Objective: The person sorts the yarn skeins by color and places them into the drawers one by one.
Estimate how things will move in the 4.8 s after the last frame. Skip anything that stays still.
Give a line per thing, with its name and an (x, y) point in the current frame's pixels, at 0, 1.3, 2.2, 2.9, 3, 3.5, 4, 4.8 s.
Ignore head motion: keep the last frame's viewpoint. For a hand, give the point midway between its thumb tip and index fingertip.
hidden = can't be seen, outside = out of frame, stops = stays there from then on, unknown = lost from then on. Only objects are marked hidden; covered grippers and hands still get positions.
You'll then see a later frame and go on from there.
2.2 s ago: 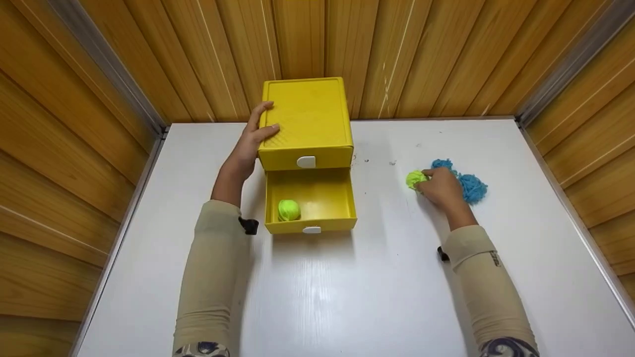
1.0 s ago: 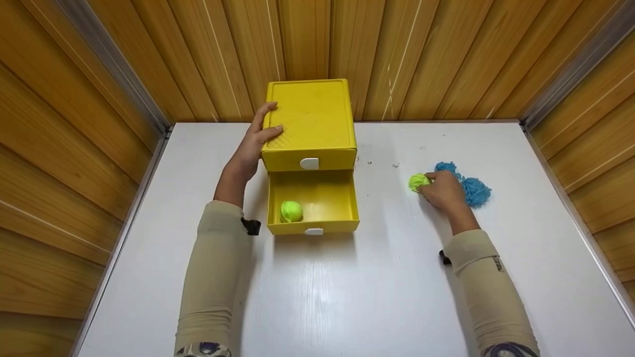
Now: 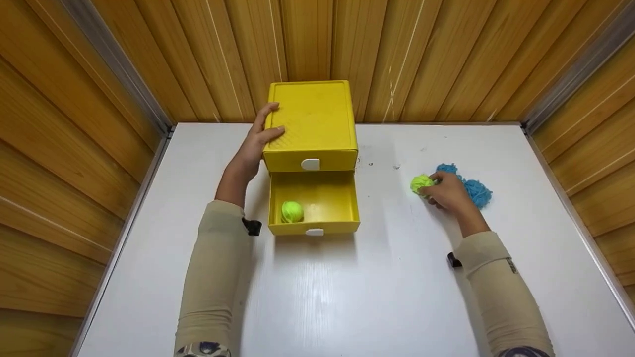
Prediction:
shaggy neon green yarn ball: (422, 185) (396, 180) (356, 189) (340, 192) (336, 194) (322, 201) (321, 204) (318, 205)
right hand: (428, 188) (401, 184) (364, 193) (347, 198) (343, 199) (329, 206) (326, 206) (330, 200)

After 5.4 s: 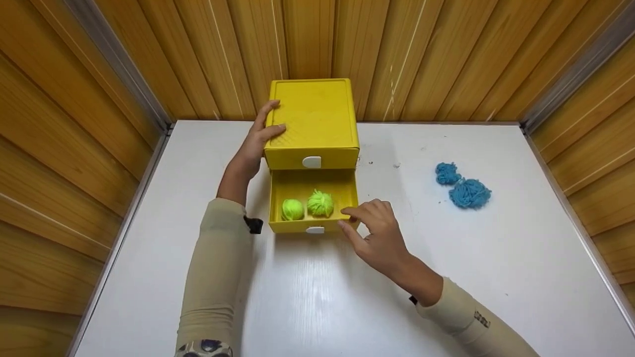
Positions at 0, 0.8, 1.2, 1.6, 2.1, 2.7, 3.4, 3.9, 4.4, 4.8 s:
yellow middle drawer with white handle: (315, 202) (314, 202) (314, 202) (315, 202) (314, 201) (314, 197) (312, 184) (312, 180) stops
right hand: (345, 222) (325, 237) (325, 234) (325, 233) (324, 232) (324, 220) (324, 190) (324, 183) stops

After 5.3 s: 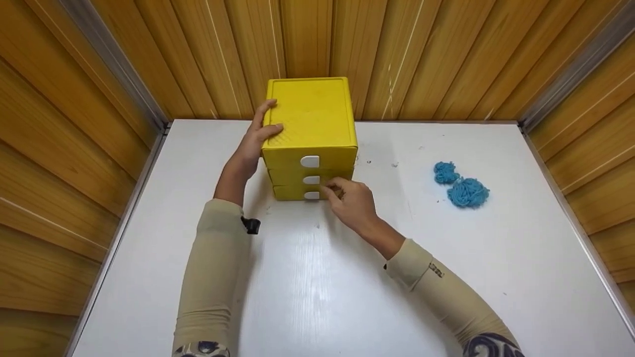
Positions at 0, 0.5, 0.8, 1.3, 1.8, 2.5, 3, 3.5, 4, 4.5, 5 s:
yellow bottom drawer with white handle: (312, 193) (312, 193) (311, 193) (311, 193) (311, 194) (311, 194) (312, 197) (311, 203) (310, 208) (311, 213) (311, 214)
right hand: (328, 191) (323, 196) (320, 196) (320, 197) (320, 197) (320, 199) (320, 207) (319, 219) (319, 232) (319, 242) (317, 246)

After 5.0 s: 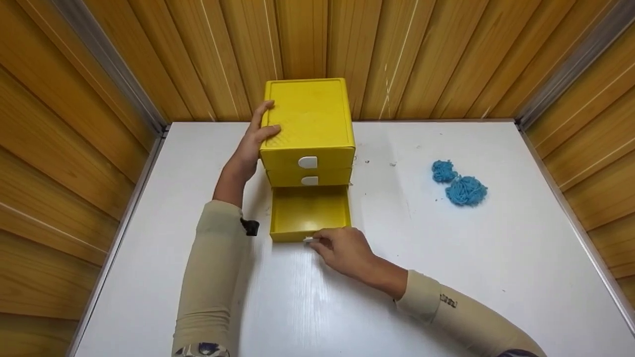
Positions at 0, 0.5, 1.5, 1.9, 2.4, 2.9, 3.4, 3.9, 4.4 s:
large blue yarn skein: (466, 191) (466, 191) (466, 191) (464, 190) (461, 192) (461, 191) (461, 190) (469, 187) (444, 182)
right hand: (317, 246) (349, 222) (452, 183) (471, 192) (471, 195) (475, 194) (476, 193) (483, 189) (455, 185)

